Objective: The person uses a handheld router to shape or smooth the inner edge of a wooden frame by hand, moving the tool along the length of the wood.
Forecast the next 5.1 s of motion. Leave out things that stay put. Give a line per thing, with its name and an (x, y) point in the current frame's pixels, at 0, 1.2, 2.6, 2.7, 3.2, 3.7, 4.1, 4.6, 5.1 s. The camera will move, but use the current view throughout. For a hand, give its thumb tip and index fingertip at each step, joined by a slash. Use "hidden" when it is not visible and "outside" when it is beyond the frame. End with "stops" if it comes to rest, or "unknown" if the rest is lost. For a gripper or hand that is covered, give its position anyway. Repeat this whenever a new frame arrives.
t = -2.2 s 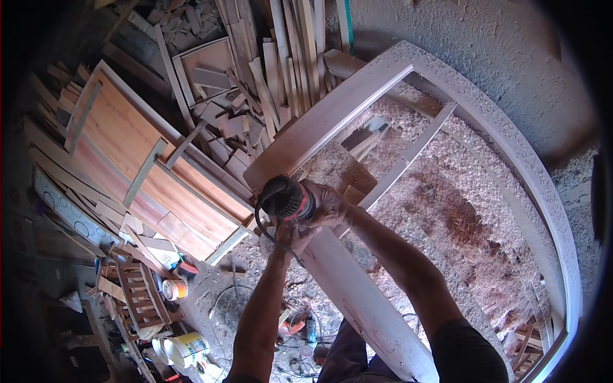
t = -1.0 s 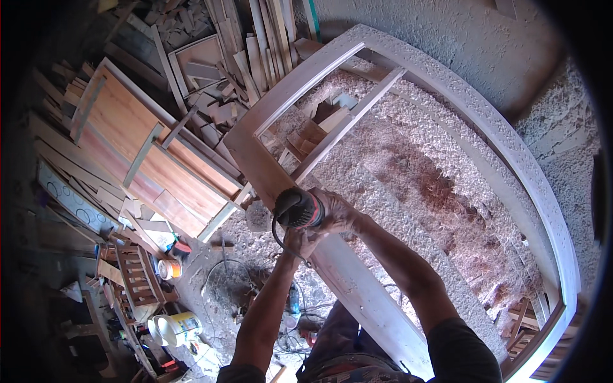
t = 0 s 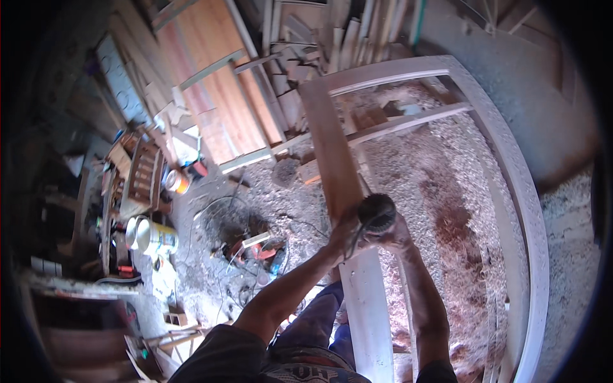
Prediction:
red and black handheld router: (377, 214) (376, 304) (362, 226) (363, 224) (360, 202) (358, 191) (369, 236) (380, 286) (379, 307)
left hand: (377, 243)/(373, 212) (359, 287)/(368, 280) (365, 253)/(363, 228) (365, 251)/(364, 226) (365, 233)/(364, 208) (360, 225)/(360, 199) (369, 260)/(371, 235) (371, 298)/(373, 278) (365, 294)/(371, 288)
right hand: (366, 239)/(372, 207) (375, 317)/(384, 288) (360, 251)/(364, 215) (360, 249)/(364, 213) (357, 225)/(362, 196) (351, 216)/(356, 186) (361, 262)/(369, 222) (370, 311)/(382, 274) (372, 323)/(383, 296)

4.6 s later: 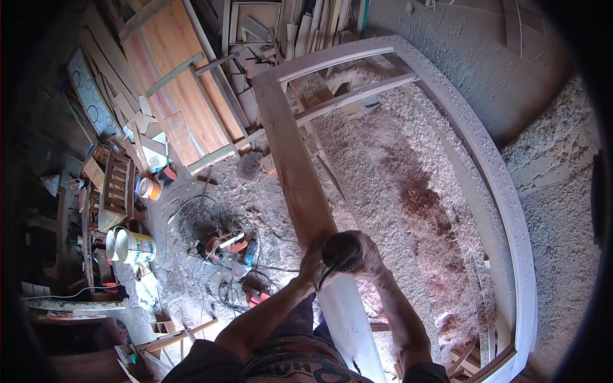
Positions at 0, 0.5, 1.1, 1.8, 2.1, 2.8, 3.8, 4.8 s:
red and black handheld router: (342, 252) (347, 274) (334, 255) (329, 235) (323, 223) (314, 199) (300, 155) (332, 228)
left hand: (337, 267)/(337, 246) (332, 265)/(338, 260) (326, 261)/(330, 247) (331, 248)/(328, 225) (328, 242)/(328, 222) (325, 226)/(321, 199) (309, 189)/(309, 168) (341, 255)/(335, 226)
right hand: (334, 276)/(340, 237) (339, 289)/(345, 259) (332, 274)/(337, 242) (325, 259)/(330, 219) (323, 247)/(327, 209) (313, 223)/(316, 189) (299, 173)/(301, 148) (326, 254)/(330, 216)

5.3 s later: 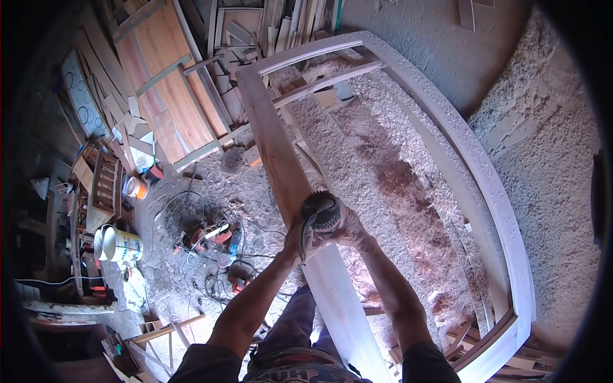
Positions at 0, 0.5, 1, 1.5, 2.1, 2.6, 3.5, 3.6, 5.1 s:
red and black handheld router: (322, 213) (337, 246) (359, 302) (360, 323) (348, 295) (334, 268) (317, 228) (317, 224) (350, 298)
left hand: (326, 240)/(319, 211) (339, 270)/(334, 245) (360, 314)/(354, 295) (353, 319)/(350, 303) (353, 306)/(344, 281) (344, 283)/(341, 262) (328, 257)/(326, 234) (328, 254)/(326, 230) (351, 314)/(353, 295)
right hand: (317, 237)/(318, 206) (334, 273)/(334, 237) (353, 327)/(357, 293) (360, 337)/(363, 312) (348, 313)/(352, 284) (336, 290)/(339, 256) (320, 256)/(322, 220) (319, 252)/(322, 217) (349, 326)/(355, 293)

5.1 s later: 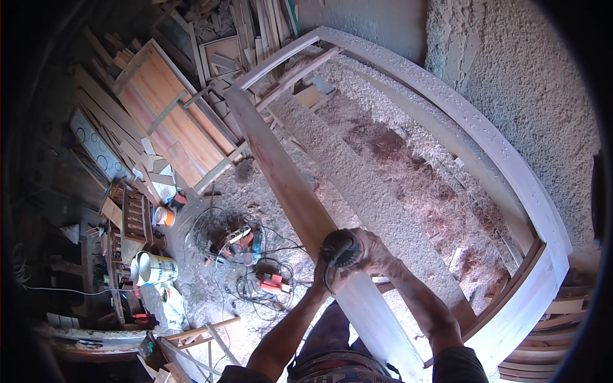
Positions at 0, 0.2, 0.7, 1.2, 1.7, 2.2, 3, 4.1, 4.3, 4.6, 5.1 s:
red and black handheld router: (342, 249) (348, 266) (347, 266) (340, 256) (334, 246) (323, 237) (312, 219) (294, 186) (292, 181) (282, 168) (302, 192)
left hand: (352, 271)/(348, 248) (356, 281)/(348, 260) (353, 281)/(344, 259) (348, 273)/(343, 253) (344, 262)/(340, 244) (339, 258)/(334, 238) (330, 242)/(324, 224) (314, 215)/(303, 190) (311, 213)/(301, 188) (303, 201)/(295, 178) (321, 221)/(312, 198)
right hand: (343, 274)/(340, 238) (349, 288)/(348, 252) (349, 290)/(347, 255) (343, 279)/(339, 244) (338, 268)/(333, 235) (332, 260)/(325, 225) (319, 240)/(314, 210) (299, 207)/(298, 181) (295, 201)/(295, 175) (286, 188)/(286, 163) (306, 213)/(304, 184)

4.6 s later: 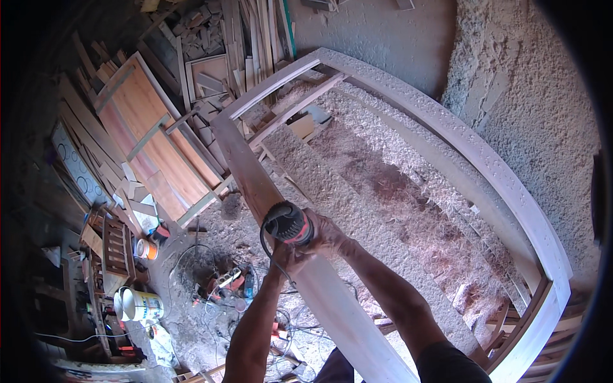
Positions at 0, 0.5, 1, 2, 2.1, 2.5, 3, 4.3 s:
red and black handheld router: (288, 224) (315, 256) (362, 312) (401, 359) (398, 368) outside (409, 379) (377, 343)
left hand: (311, 259)/(303, 234) (334, 284)/(326, 261) (374, 331)/(366, 308) (403, 367)/(391, 349) (404, 371)/(392, 352) (400, 378)/(398, 367) (401, 381)/(396, 366) (385, 355)/(380, 338)
right hand: (297, 253)/(296, 223) (322, 284)/(320, 250) (364, 341)/(364, 309) outside/(404, 357) outside/(410, 366) outside outside/(416, 377) (388, 371)/(386, 345)

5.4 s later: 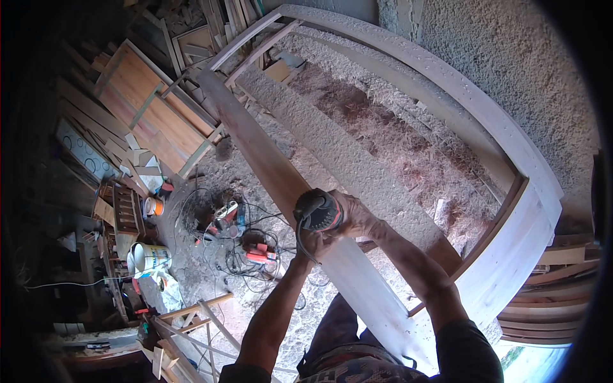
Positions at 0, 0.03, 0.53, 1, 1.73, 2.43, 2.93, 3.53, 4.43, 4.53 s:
red and black handheld router: (318, 211) (319, 214) (354, 260) (377, 273) (360, 250) (334, 227) (318, 207) (314, 195) (379, 270) (382, 275)
left hand: (339, 237)/(328, 214) (342, 242)/(330, 217) (330, 258)/(356, 253) (369, 278)/(363, 261) (356, 265)/(349, 241) (347, 247)/(332, 221) (337, 229)/(319, 203) (314, 209)/(319, 196) (362, 273)/(360, 256) (367, 279)/(358, 256)
right hand: (326, 238)/(319, 205) (330, 242)/(322, 208) (359, 289)/(356, 251) (371, 295)/(369, 263) (356, 278)/(349, 242) (339, 250)/(331, 216) (322, 231)/(316, 200) (314, 219)/(310, 190) (370, 288)/(368, 257) (372, 291)/(370, 261)

